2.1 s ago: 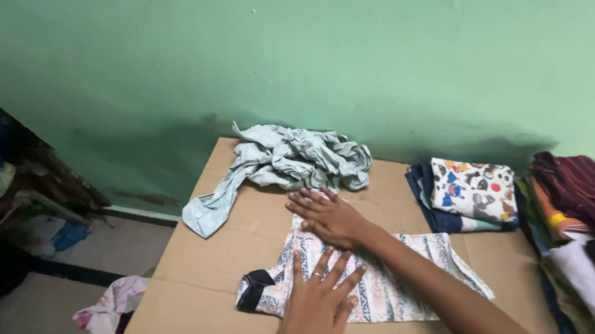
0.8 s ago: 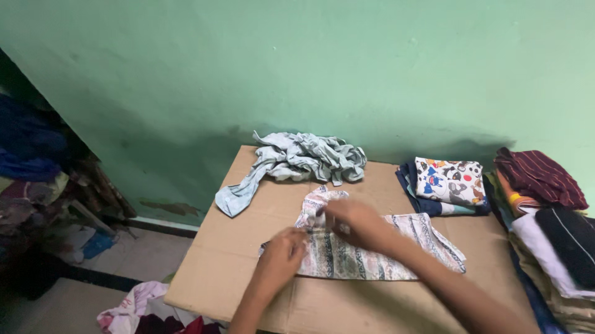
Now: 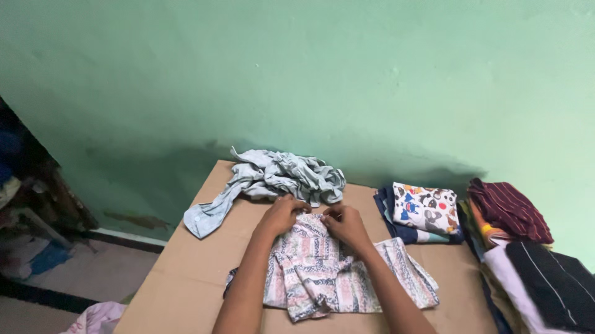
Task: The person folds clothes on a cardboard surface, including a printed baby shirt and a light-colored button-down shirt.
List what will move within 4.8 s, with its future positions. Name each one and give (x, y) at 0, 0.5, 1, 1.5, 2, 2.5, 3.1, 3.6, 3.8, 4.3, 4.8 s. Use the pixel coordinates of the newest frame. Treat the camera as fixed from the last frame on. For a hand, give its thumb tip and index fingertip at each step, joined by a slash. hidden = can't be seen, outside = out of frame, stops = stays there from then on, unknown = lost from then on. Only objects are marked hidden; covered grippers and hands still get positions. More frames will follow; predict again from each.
pink and navy printed baby shirt: (331, 271) (338, 271) (341, 272) (341, 271) (338, 268) (340, 271) (340, 271) (341, 276) (341, 275) (348, 282) (339, 273)
left hand: (294, 214)/(307, 206) (291, 197)/(291, 195) (292, 191)/(292, 190) (349, 281)/(346, 253) (344, 284)/(344, 257) (345, 285)/(337, 271) (348, 289)/(346, 261) (285, 284)/(305, 268) (283, 298)/(307, 281) (283, 280)/(287, 269) (291, 241)/(289, 234)
right hand: (327, 219)/(328, 217) (330, 221)/(329, 216) (323, 223)/(329, 210) (326, 219)/(329, 209) (323, 209)/(325, 206) (301, 239)/(286, 224) (295, 222)/(283, 204) (313, 227)/(319, 208) (313, 227)/(316, 216) (325, 333)/(319, 300) (328, 228)/(321, 224)

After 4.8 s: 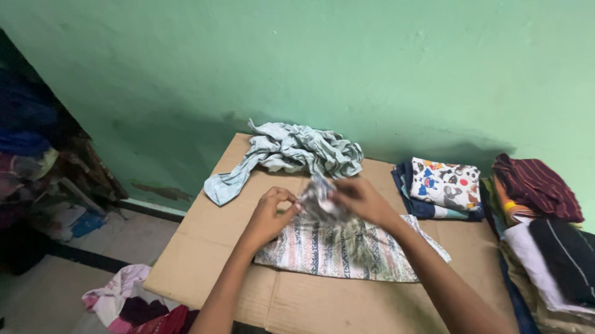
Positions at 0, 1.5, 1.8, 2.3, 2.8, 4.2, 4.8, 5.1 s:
pink and navy printed baby shirt: (344, 241) (346, 239) (344, 244) (344, 244) (344, 244) (393, 245) (390, 247) (389, 248)
left hand: (298, 209)/(296, 203) (324, 232)/(326, 211) (324, 238)/(324, 207) (326, 243)/(337, 222) (324, 242)/(340, 217) (393, 250)/(389, 224) (388, 275)/(393, 217) (387, 266)/(384, 215)
right hand: (334, 198)/(328, 194) (333, 256)/(323, 240) (359, 240)/(359, 211) (357, 223)/(373, 202) (384, 236)/(395, 211) (326, 278)/(329, 259) (327, 291)/(325, 267) (328, 281)/(327, 259)

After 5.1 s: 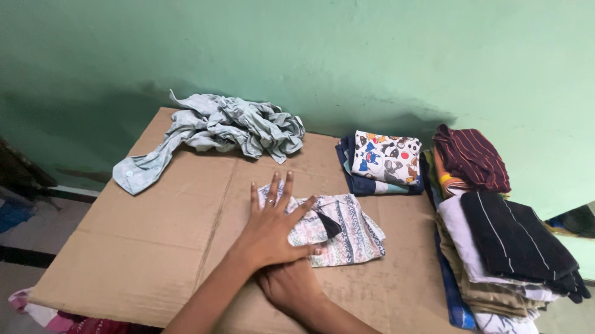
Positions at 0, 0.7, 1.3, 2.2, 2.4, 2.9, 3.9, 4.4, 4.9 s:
pink and navy printed baby shirt: (324, 230) (313, 231) (319, 228) (352, 231) (346, 228) (338, 229) (330, 211) (332, 231) (354, 243)
left hand: (316, 252)/(315, 197) (299, 263)/(312, 216) (276, 219)/(259, 227) (349, 244)/(364, 219) (360, 245)/(367, 213) (362, 237)/(351, 199) (355, 232)/(342, 186) (333, 227)/(335, 198) (358, 227)/(351, 216)
right hand: (260, 271)/(260, 246) (282, 274)/(294, 253) (287, 283)/(315, 236) (293, 287)/(319, 254) (291, 288)/(318, 257) (302, 288)/(311, 255) (334, 222)/(341, 190) (340, 220)/(345, 194) (387, 227)/(378, 220)

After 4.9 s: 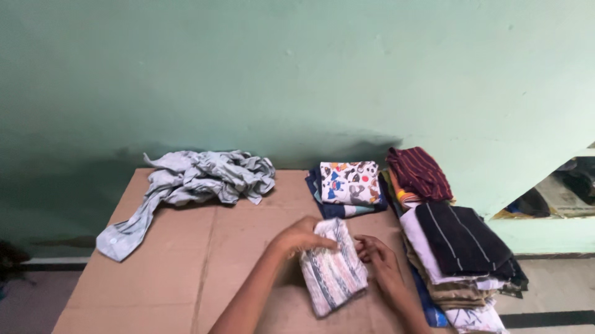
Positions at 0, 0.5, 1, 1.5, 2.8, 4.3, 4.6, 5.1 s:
pink and navy printed baby shirt: (333, 265) (356, 174) (341, 174) stops
pale blue button-down shirt: (203, 179) (203, 179) (203, 179) (203, 179) (284, 218) (250, 238) (250, 237) (266, 230)
left hand: (335, 250)/(330, 240) (347, 167)/(333, 162) (302, 171)/(276, 156) (200, 211)/(186, 201) (240, 235)/(247, 215) (114, 218)/(120, 224) (152, 222)/(148, 226) (187, 210)/(187, 217)
right hand: (361, 245)/(354, 240) (361, 246)/(355, 244) (360, 250)/(358, 246) (236, 189)/(238, 175) (352, 192)/(343, 168) (368, 203)/(368, 202) (350, 196)/(341, 198) (330, 190)/(331, 207)

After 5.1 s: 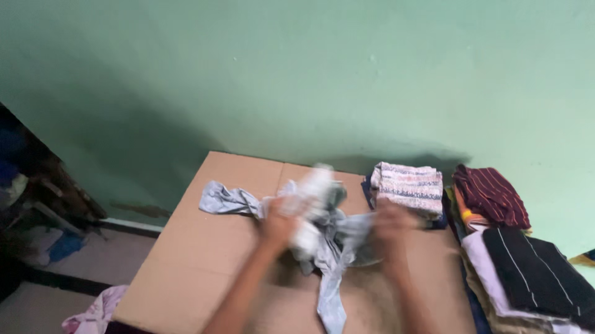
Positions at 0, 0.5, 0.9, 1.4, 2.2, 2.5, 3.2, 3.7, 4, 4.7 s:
pale blue button-down shirt: (316, 227) (306, 226) (308, 208) (301, 240) (288, 243) (295, 249) (314, 238) (301, 160) (287, 165) (284, 216)
left hand: (251, 196)/(248, 202) (267, 186)/(263, 190) (187, 191)/(186, 211) (206, 209)/(203, 224) (214, 207)/(211, 200) (207, 223)/(197, 195) (252, 193)/(250, 189) (216, 112)/(215, 91) (199, 182)/(201, 167) (274, 225)/(263, 195)
right hand: (389, 199)/(387, 216) (422, 198)/(415, 212) (451, 183)/(448, 204) (400, 218)/(416, 221) (352, 166)/(318, 166) (373, 220)/(372, 213) (427, 227)/(424, 211) (426, 126)/(422, 123) (411, 198)/(409, 185) (296, 232)/(300, 203)

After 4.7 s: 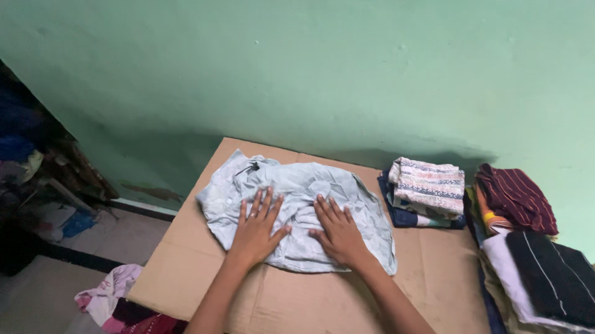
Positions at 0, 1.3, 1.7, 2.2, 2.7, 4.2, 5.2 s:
pale blue button-down shirt: (299, 215) (296, 218) (297, 208) (291, 224) (301, 237) (294, 220) (308, 250)
left hand: (289, 224)/(279, 193) (239, 171)/(223, 152) (206, 173)/(203, 165) (224, 231)/(225, 225) (217, 228)/(223, 212) (217, 222)/(211, 195) (223, 203)/(234, 180)
right hand: (311, 231)/(315, 202) (343, 183)/(349, 166) (388, 208)/(388, 195) (342, 217)/(331, 188) (394, 292)/(386, 292) (342, 228)/(340, 202) (384, 202)/(372, 183)

